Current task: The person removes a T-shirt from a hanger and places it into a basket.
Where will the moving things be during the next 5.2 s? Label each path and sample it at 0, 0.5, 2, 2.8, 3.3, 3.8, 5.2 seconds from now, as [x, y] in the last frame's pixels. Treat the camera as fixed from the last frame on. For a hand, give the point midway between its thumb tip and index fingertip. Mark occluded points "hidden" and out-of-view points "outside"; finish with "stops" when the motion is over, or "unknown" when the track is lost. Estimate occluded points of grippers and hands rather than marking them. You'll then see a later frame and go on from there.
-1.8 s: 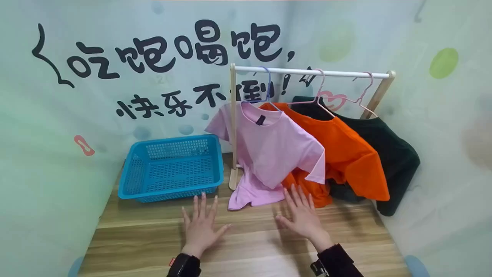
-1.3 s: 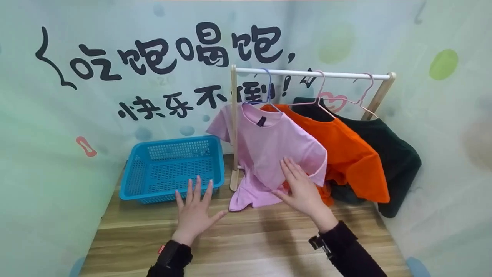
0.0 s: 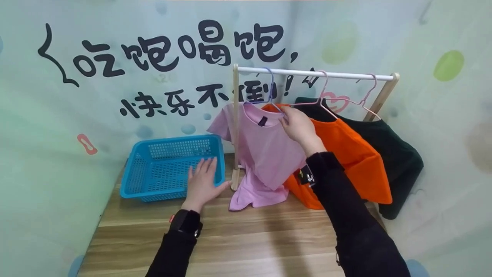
pink T-shirt: [266, 154] [271, 148] [275, 192] [271, 198] [271, 199] [273, 197] [267, 203]
blue hanger: [271, 103] [277, 94] [284, 179] [276, 182] [278, 182] [290, 179] [258, 189]
left hand: [222, 164] [228, 166] [237, 177] [240, 185] [233, 185] [221, 183] [211, 193]
right hand: [278, 109] [290, 99] [303, 175] [285, 169] [283, 172] [301, 169] [291, 176]

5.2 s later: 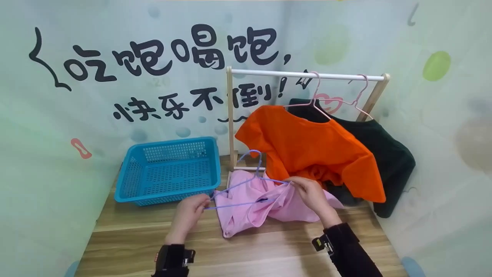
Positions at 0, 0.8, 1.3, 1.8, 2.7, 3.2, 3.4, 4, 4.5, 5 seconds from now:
pink T-shirt: [265, 205] [267, 210] [267, 210] [267, 210] [267, 210] [267, 210] [267, 210] [265, 213] [265, 213] [253, 213]
blue hanger: [255, 191] [238, 184] [258, 182] [290, 146] [294, 115] [281, 122] stops
left hand: [208, 197] [190, 195] [211, 188] [215, 179] [241, 196] [248, 206] [250, 211] [249, 219] [241, 217] [221, 184]
right hand: [287, 177] [296, 165] [303, 176] [336, 150] [340, 127] [321, 130] [317, 133] [317, 148] [313, 170] [310, 175]

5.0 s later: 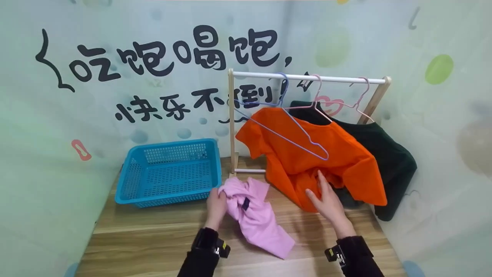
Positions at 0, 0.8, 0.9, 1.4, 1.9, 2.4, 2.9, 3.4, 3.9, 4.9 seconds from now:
pink T-shirt: [254, 214] [190, 149] [182, 152] [172, 175] stops
orange T-shirt: [311, 154] [311, 154] [311, 154] [311, 154] [311, 154] [311, 154] [311, 154] [304, 154] [311, 151] [307, 178]
pink hanger: [314, 108] [314, 108] [314, 108] [314, 108] [314, 108] [314, 108] [313, 109] [317, 106] [331, 105] [335, 162]
left hand: [222, 185] [159, 139] [158, 140] [177, 158] [190, 168] [205, 180] [224, 192] [239, 200] [241, 206] [230, 196]
right hand: [311, 176] [317, 172] [319, 171] [327, 154] [329, 130] [325, 118] [324, 117] [331, 115] [344, 115] [347, 170]

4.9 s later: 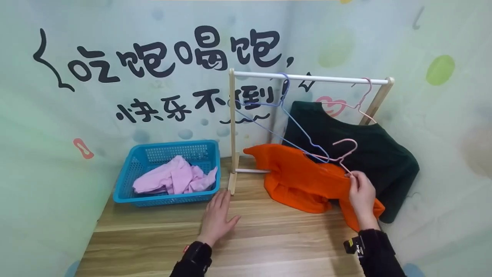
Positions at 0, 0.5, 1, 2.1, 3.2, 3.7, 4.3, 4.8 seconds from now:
orange T-shirt: [311, 178] [307, 186] [297, 189] [287, 191] [286, 193] [284, 191] [281, 196] [281, 197]
pink hanger: [337, 162] [323, 177] [306, 188] [287, 194] [296, 185] [288, 184] [281, 195] [275, 194]
left hand: [234, 197] [237, 196] [243, 193] [244, 197] [231, 198] [234, 198] [242, 195] [229, 195]
right hand: [349, 169] [338, 180] [322, 185] [298, 185] [307, 174] [301, 171] [288, 179] [290, 183]

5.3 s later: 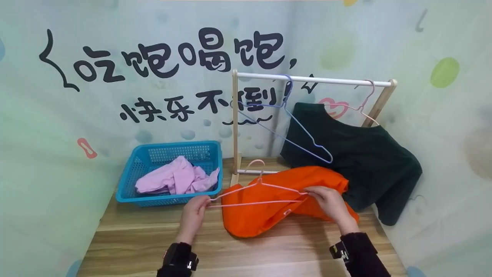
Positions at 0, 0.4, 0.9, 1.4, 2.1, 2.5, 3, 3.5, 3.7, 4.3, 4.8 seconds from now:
orange T-shirt: [283, 200] [282, 202] [284, 208] [284, 208] [284, 208] [284, 208] [284, 208] [284, 208] [284, 208] [285, 214] [278, 210]
pink hanger: [260, 193] [246, 188] [257, 191] [276, 170] [294, 123] [280, 113] [272, 122] stops
left hand: [209, 195] [199, 196] [208, 195] [208, 186] [218, 195] [231, 202] [246, 208] [258, 218] [257, 222] [240, 217] [217, 182]
right hand: [305, 186] [313, 176] [303, 182] [326, 172] [340, 142] [323, 129] [310, 136] [312, 152] [313, 162] [312, 185] [318, 188]

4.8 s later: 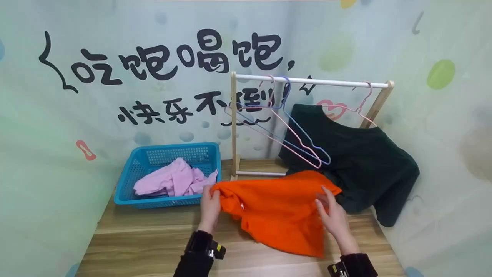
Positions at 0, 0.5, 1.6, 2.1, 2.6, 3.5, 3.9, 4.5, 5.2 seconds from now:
orange T-shirt: [278, 210] [235, 184] [192, 187] [188, 186] [187, 187] [183, 174] [169, 170] stops
left hand: [216, 184] [183, 146] [181, 156] [204, 192] [200, 190] [175, 155] [177, 152] [187, 169] [203, 184]
right hand: [317, 188] [320, 189] [320, 193] [325, 189] [337, 179] [355, 150] [357, 143] [359, 125] [356, 114]

